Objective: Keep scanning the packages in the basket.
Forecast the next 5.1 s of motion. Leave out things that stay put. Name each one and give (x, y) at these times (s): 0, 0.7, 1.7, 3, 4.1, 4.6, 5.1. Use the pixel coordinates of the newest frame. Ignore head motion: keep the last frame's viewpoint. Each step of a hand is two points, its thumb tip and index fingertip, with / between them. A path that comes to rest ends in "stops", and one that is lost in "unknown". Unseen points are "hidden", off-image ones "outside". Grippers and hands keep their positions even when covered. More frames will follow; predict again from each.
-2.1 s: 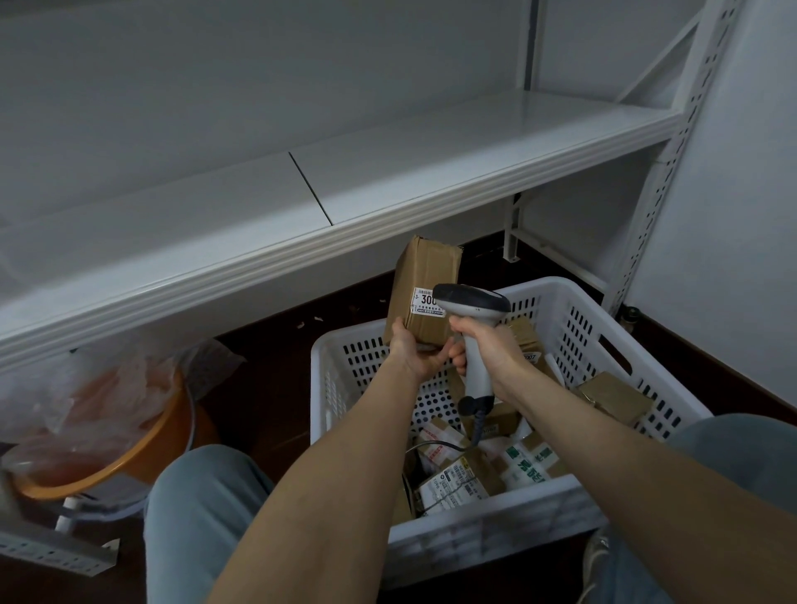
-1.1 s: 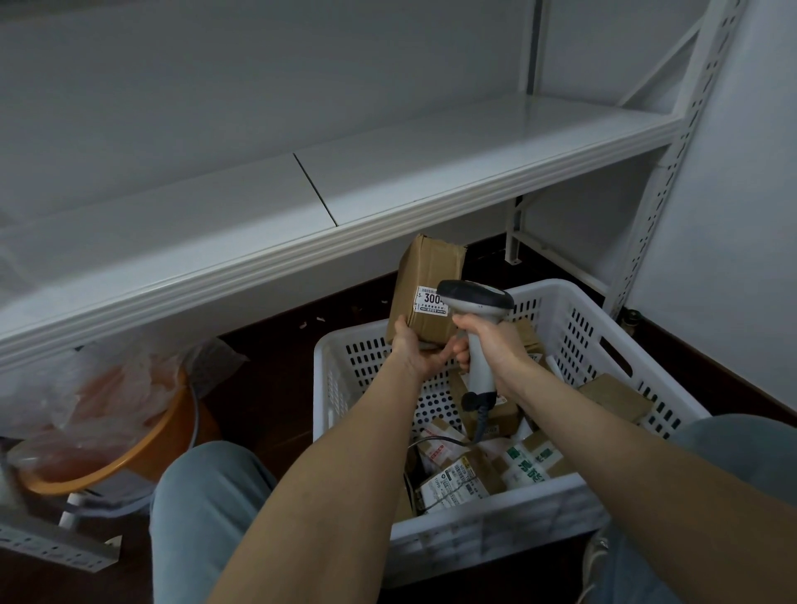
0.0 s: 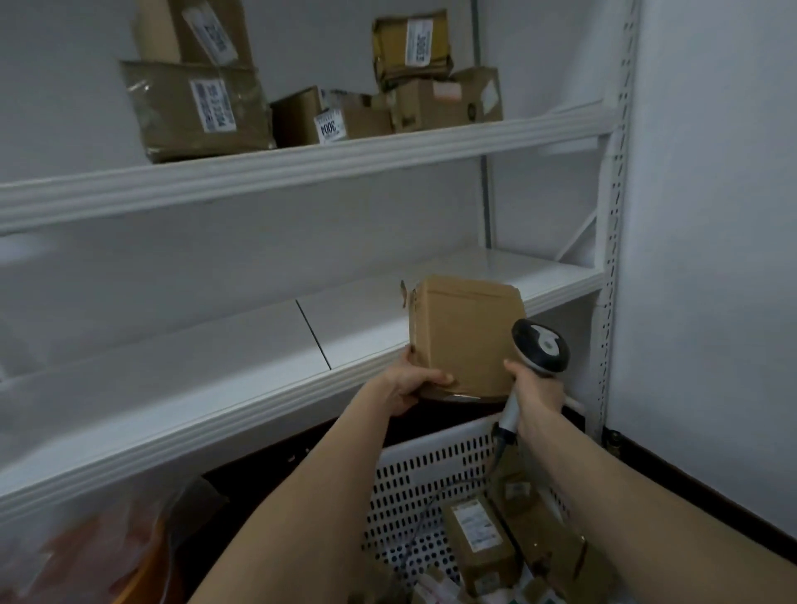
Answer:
gray and black barcode scanner: (532, 367) (512, 172) outside (162, 104) (494, 302) (529, 414) (545, 471)
flat cardboard box labeled 3004: (467, 339) (429, 103) outside (7, 129) (87, 148) hidden hidden
left hand: (457, 385)/(430, 349) (404, 162)/(372, 128) outside (94, 136)/(109, 150) (427, 304)/(432, 291) (470, 407)/(471, 394) (483, 459)/(483, 453)
right hand: (504, 354)/(526, 371) (475, 166)/(494, 170) outside (99, 88)/(160, 103) (465, 297)/(468, 307) (501, 404)/(505, 419) (522, 461)/(525, 476)

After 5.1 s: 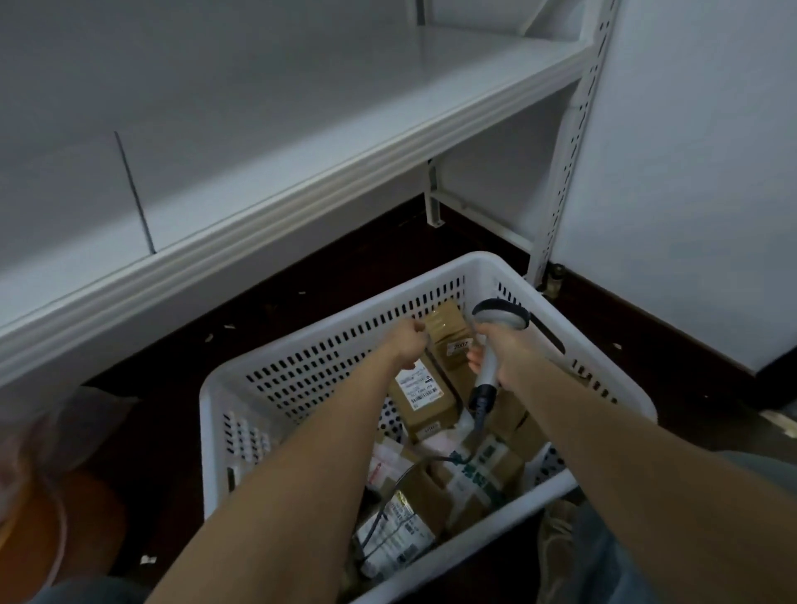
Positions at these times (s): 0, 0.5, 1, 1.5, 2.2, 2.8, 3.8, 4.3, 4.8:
gray and black barcode scanner: (494, 339) (478, 323) (470, 329) (454, 325) (470, 390) (441, 337) (404, 303) (407, 297) (400, 295)
small taped cardboard box labeled 2007: (448, 334) (447, 321) (443, 342) (432, 362) (441, 418) (390, 357) (318, 319) (309, 315) (306, 304)
left hand: (419, 337)/(419, 326) (438, 328)/(436, 333) (432, 347)/(433, 353) (402, 336)/(408, 337) (440, 393)/(429, 410) (397, 334)/(383, 361) (293, 372)/(285, 287) (279, 294)/(301, 310) (260, 304)/(318, 323)
right hand: (468, 332)/(470, 345) (458, 319)/(464, 325) (447, 325)/(456, 331) (427, 323)/(436, 328) (445, 394)/(461, 400) (417, 349)/(416, 347) (354, 304)/(368, 309) (361, 285)/(373, 291) (355, 290)/(368, 293)

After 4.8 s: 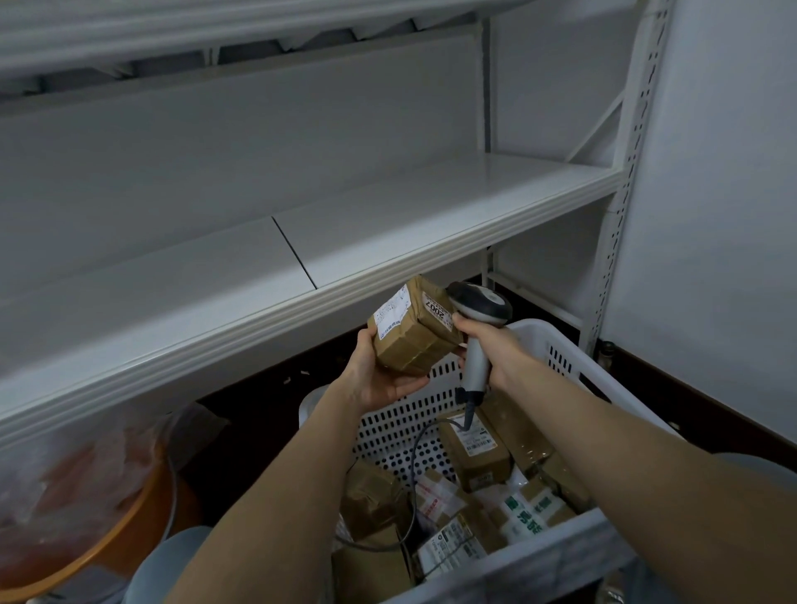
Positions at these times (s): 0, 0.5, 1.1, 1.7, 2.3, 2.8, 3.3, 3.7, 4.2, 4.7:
gray and black barcode scanner: (478, 328) (489, 334) (488, 323) (479, 329) (477, 335) (471, 333) (479, 330) (485, 332) (488, 335) (493, 334)
small taped cardboard box labeled 2007: (415, 326) (426, 324) (437, 322) (416, 311) (415, 335) (417, 329) (431, 336) (435, 333) (438, 327) (440, 325)
left hand: (383, 325)/(416, 345) (416, 318)/(383, 315) (407, 327)/(413, 327) (413, 315)/(420, 324) (376, 311)/(372, 321) (428, 324)/(377, 313) (440, 346)/(400, 326) (442, 357)/(394, 325) (437, 347)/(415, 334) (438, 339)/(425, 344)
right hand: (449, 319)/(453, 327) (457, 331)/(462, 329) (458, 321)/(467, 320) (450, 326)/(462, 328) (446, 341)/(453, 338) (441, 340)/(449, 334) (449, 334)/(458, 330) (453, 333)/(459, 334) (457, 340)/(462, 334) (465, 342)/(469, 336)

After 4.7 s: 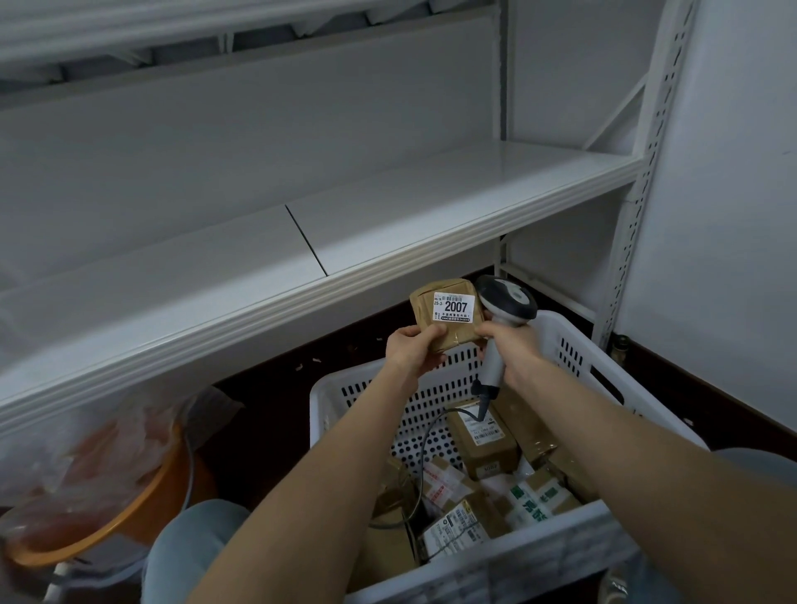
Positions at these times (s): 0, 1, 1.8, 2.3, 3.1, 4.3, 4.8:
gray and black barcode scanner: (502, 324) (453, 355) (478, 336) (490, 256) outside outside outside
small taped cardboard box labeled 2007: (448, 314) (407, 328) (417, 318) (423, 254) outside outside outside
left hand: (446, 328)/(434, 333) (416, 344)/(412, 345) (420, 340)/(414, 339) (416, 286)/(396, 271) outside outside outside
right hand: (473, 331)/(477, 325) (435, 367)/(432, 371) (455, 338)/(458, 346) (457, 257)/(468, 258) outside outside outside

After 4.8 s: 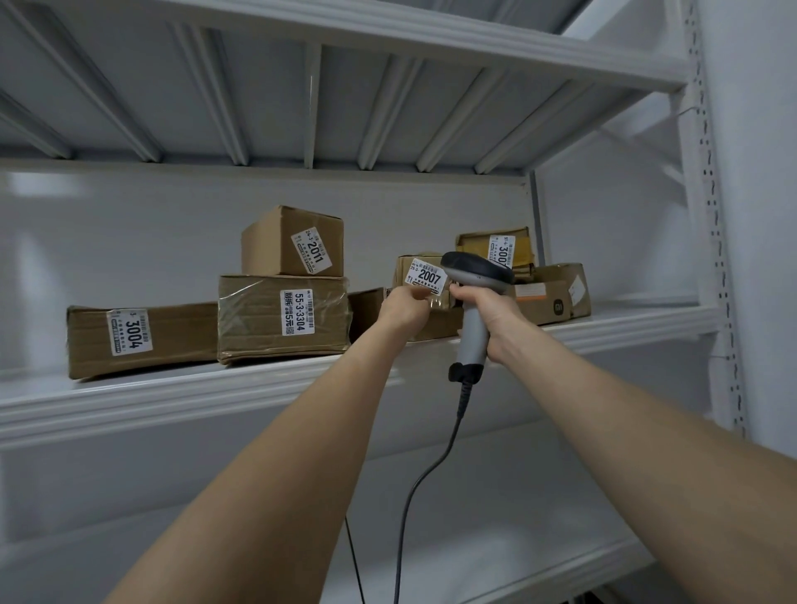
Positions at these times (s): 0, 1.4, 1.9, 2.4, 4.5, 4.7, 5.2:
gray and black barcode scanner: (476, 298) (515, 357) (628, 570) outside outside outside outside
left hand: (423, 303)/(426, 287) (445, 342)/(452, 335) (525, 541)/(530, 531) outside outside outside outside
right hand: (447, 289)/(463, 299) (481, 350)/(483, 357) (581, 548)/(592, 567) outside outside outside outside

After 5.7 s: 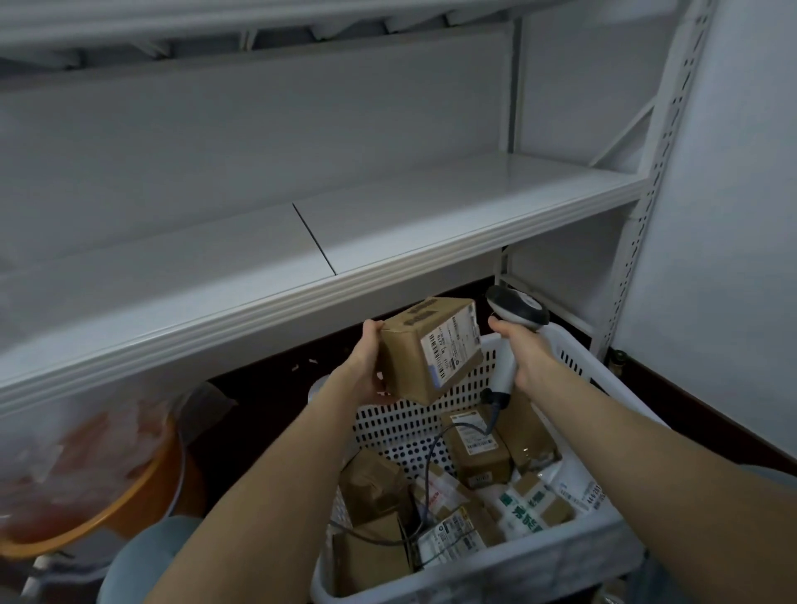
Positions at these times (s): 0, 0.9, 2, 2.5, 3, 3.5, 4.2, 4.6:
gray and black barcode scanner: (513, 329) (522, 340) (524, 329) (528, 328) (525, 329) (496, 355) stops
cardboard box with large white and blue shipping label: (430, 347) (443, 331) (464, 311) (468, 311) (451, 316) (436, 304) (433, 300) (434, 298)
left hand: (384, 322)/(404, 350) (426, 321)/(402, 310) (455, 332)/(425, 307) (460, 334)/(424, 303) (444, 342)/(412, 311) (437, 332)/(396, 299) (433, 328)/(392, 296) (433, 327)/(392, 293)
right hand: (480, 315)/(493, 332) (490, 329)/(496, 345) (491, 317)/(496, 330) (491, 324)/(497, 325) (496, 329)/(496, 330) (474, 362)/(475, 370) (474, 360)/(473, 366) (471, 361)/(471, 364)

